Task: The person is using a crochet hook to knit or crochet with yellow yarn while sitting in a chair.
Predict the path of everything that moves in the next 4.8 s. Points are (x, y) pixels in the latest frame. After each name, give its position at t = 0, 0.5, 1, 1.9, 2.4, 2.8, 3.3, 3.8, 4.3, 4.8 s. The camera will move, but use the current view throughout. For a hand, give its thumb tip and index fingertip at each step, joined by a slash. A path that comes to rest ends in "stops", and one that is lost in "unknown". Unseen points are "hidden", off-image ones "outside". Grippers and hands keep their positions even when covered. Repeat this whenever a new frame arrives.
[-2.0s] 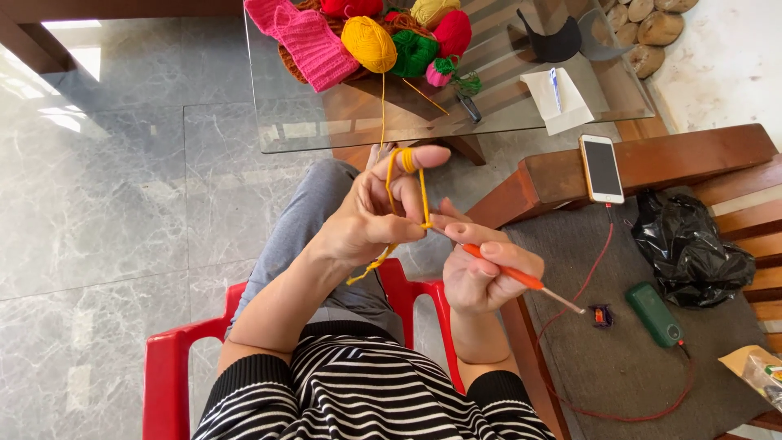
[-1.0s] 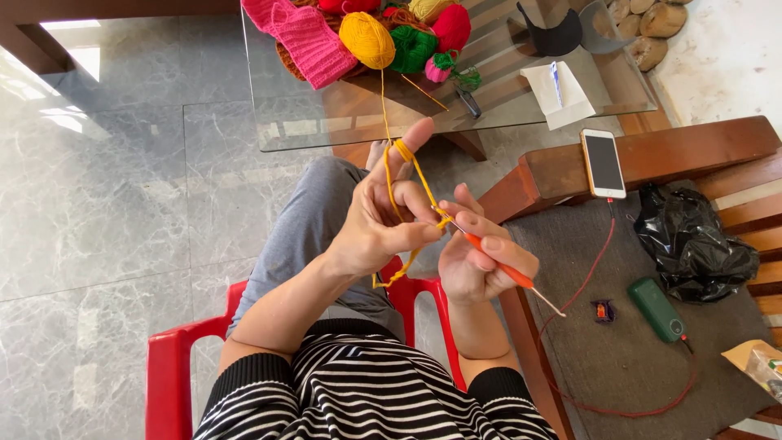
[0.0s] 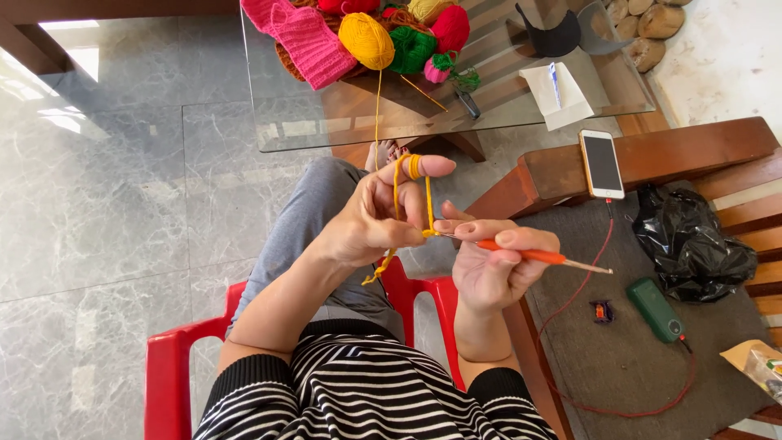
orange-handled crochet hook: (522, 252) (497, 245) (482, 254) (496, 268) (492, 253) (492, 253) (486, 256) (512, 260) (510, 264) (493, 246)
yellow yarn strand with crocheted chain: (429, 232) (450, 222) (443, 222) (418, 230) (441, 227) (444, 217) (445, 223) (426, 238) (423, 228) (445, 230)
left hand: (424, 243)/(439, 167) (445, 242)/(442, 158) (447, 234)/(442, 160) (416, 241)/(434, 185) (445, 240)/(442, 179) (446, 236)/(441, 171) (444, 239)/(435, 152) (421, 247)/(440, 187) (413, 235)/(425, 185) (446, 246)/(452, 191)
right hand: (511, 258)/(505, 244) (475, 245)/(480, 230) (459, 249)/(467, 234) (480, 272)/(483, 256) (473, 259)/(473, 238) (469, 251)/(475, 234) (465, 255)/(473, 242) (500, 264)/(497, 252) (497, 267)/(495, 252) (473, 252)/(473, 234)

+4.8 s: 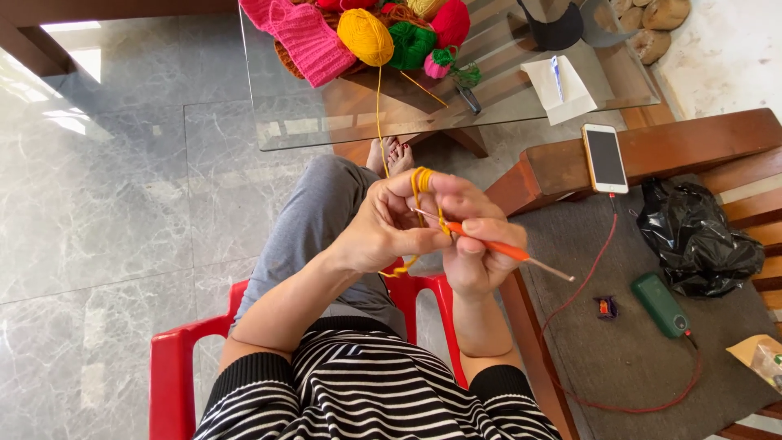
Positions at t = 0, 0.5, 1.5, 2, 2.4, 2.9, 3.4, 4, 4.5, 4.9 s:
orange-handled crochet hook: (491, 243) (510, 199) (546, 193) (524, 188) (514, 225) (514, 238) (492, 247) (494, 270) (473, 275) (487, 272)
yellow yarn strand with crocheted chain: (444, 227) (461, 212) (427, 201) (434, 213) (434, 254) (447, 241) (431, 226) (446, 229) (458, 211) (471, 225)
left hand: (444, 243)/(450, 188) (417, 203)/(426, 199) (319, 188)/(344, 177) (361, 211)/(365, 197) (328, 232)/(337, 222) (384, 222)/(399, 234) (377, 216)/(379, 226) (393, 193)/(392, 217) (461, 219)/(430, 131) (469, 237)/(441, 136)
right hand: (471, 249)/(471, 231) (511, 206)/(497, 196) (558, 193)/(544, 181) (533, 188)/(519, 181) (516, 225)/(506, 217) (511, 240)/(503, 232) (473, 237)/(476, 234) (480, 257)/(490, 252) (457, 258)/(474, 256) (470, 261)/(484, 254)

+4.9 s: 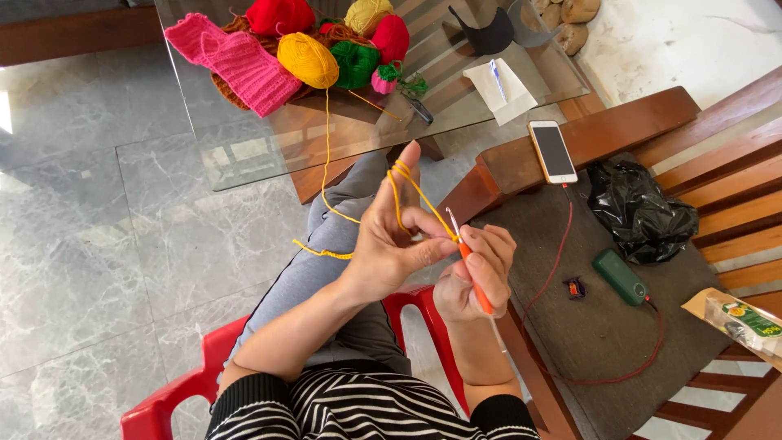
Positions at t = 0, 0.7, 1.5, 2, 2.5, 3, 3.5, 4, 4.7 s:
orange-handled crochet hook: (477, 281) (474, 266) (504, 269) (478, 275) (481, 264) (467, 207) (426, 218) (465, 201) (462, 196)
yellow yarn strand with crocheted chain: (453, 237) (435, 243) (436, 251) (445, 238) (422, 226) (414, 192) (417, 188) (406, 198) (417, 189)
left hand: (454, 249)/(410, 151) (438, 260)/(395, 158) (438, 264)/(419, 173) (447, 249)/(424, 177) (424, 234)/(405, 143) (419, 200)/(402, 136) (415, 193)/(375, 131) (402, 207)/(394, 133) (423, 207)/(401, 139)
right hand: (458, 273)/(470, 263) (458, 269)/(462, 259) (497, 276)/(490, 261) (450, 264)/(462, 256) (471, 267)/(469, 252) (460, 205)/(453, 199) (414, 201)/(419, 193) (459, 200)/(452, 192) (450, 193)/(445, 189)

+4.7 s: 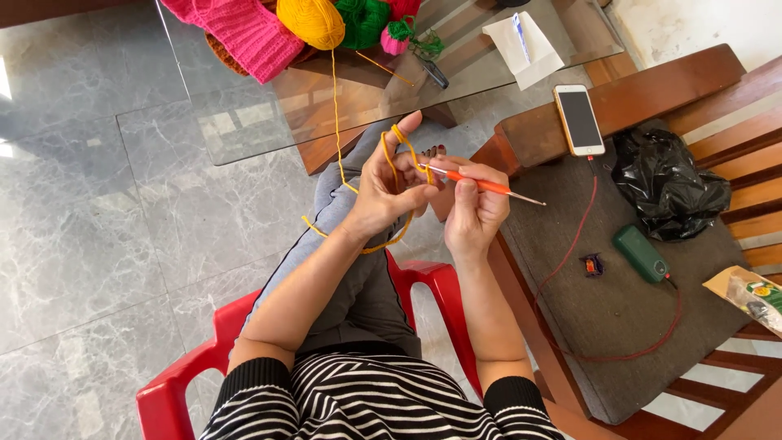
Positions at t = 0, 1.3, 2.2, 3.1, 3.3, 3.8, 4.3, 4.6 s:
orange-handled crochet hook: (479, 183) (478, 177) (476, 191) (458, 193) (468, 195) (474, 180) (459, 195) (472, 180)
left hand: (435, 192)/(412, 115) (432, 184)/(408, 113) (443, 188)/(431, 136) (442, 186)/(405, 117) (446, 185)/(397, 111) (444, 192)/(384, 106) (444, 184)/(368, 107) (446, 189)/(375, 107)
right hand: (466, 180)/(460, 174) (479, 177)/(471, 169) (459, 187)/(457, 178) (436, 182)/(441, 172) (442, 183)/(446, 173) (457, 182)/(451, 173) (437, 188)/(439, 177) (458, 183)/(453, 176)

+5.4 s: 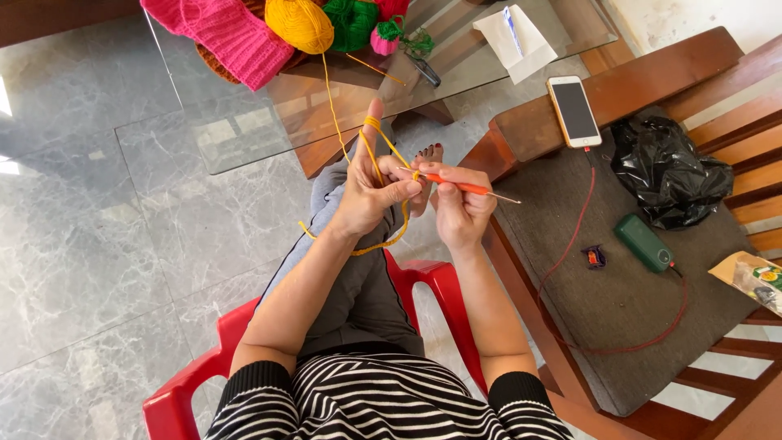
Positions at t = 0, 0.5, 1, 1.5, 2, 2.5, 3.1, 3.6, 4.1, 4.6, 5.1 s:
orange-handled crochet hook: (459, 185) (434, 203) (473, 187) (475, 175) (459, 187) (443, 195) (477, 179) (473, 180) (489, 177) (481, 189) (460, 193)
left hand: (424, 192)/(375, 105) (422, 187)/(365, 109) (417, 191)/(387, 109) (420, 199)/(406, 121) (426, 187)/(404, 121) (417, 190)/(379, 108) (405, 196)/(399, 122) (427, 194)/(400, 119) (418, 179)/(391, 116) (424, 183)/(401, 123) (428, 182)/(406, 127)
right hand: (440, 182)/(435, 171) (414, 193)/(418, 184) (464, 183)/(460, 174) (464, 176)/(454, 173) (437, 181)/(436, 174) (426, 192)/(426, 178) (467, 180)/(455, 175) (457, 176)/(451, 169) (482, 177)/(471, 168) (463, 183)/(460, 178) (438, 181)/(440, 176)

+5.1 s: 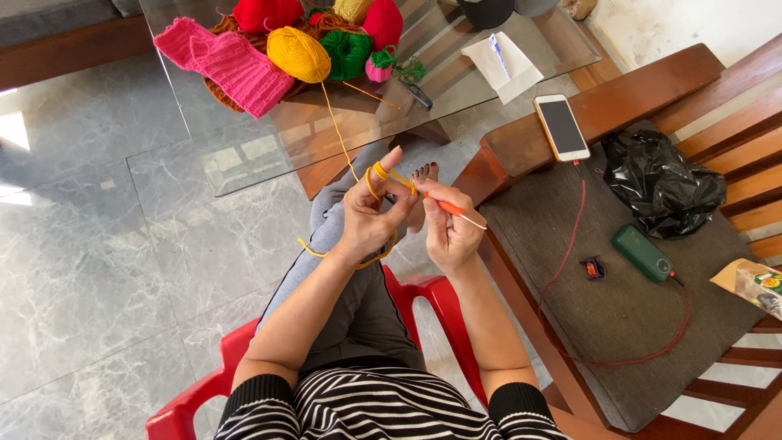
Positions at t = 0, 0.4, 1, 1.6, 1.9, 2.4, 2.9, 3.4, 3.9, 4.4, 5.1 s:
orange-handled crochet hook: (447, 207) (453, 192) (459, 193) (446, 205) (443, 206) (459, 190) (465, 191) (475, 175) (474, 175) (477, 195) (482, 190)
yellow yarn strand with crocheted chain: (413, 189) (411, 183) (403, 179) (401, 178) (401, 179) (419, 192) (412, 185) (414, 187) (421, 191) (417, 190) (421, 198)
left hand: (418, 198)/(395, 148) (413, 195)/(355, 144) (411, 187)/(355, 134) (406, 188)/(381, 144) (404, 186)/(384, 150) (417, 194)/(415, 178) (413, 191)/(395, 149) (415, 193)/(390, 143) (424, 202)/(414, 160) (417, 194)/(413, 170) (427, 203)/(370, 135)
right hand: (426, 197)/(428, 192) (433, 185)/(429, 176) (439, 190)/(437, 183) (425, 201)/(423, 193) (420, 202)/(422, 194) (437, 189)/(440, 187) (445, 184)/(444, 182) (465, 168)/(462, 176) (467, 170)/(462, 174) (456, 185)/(456, 187) (463, 184)/(462, 189)

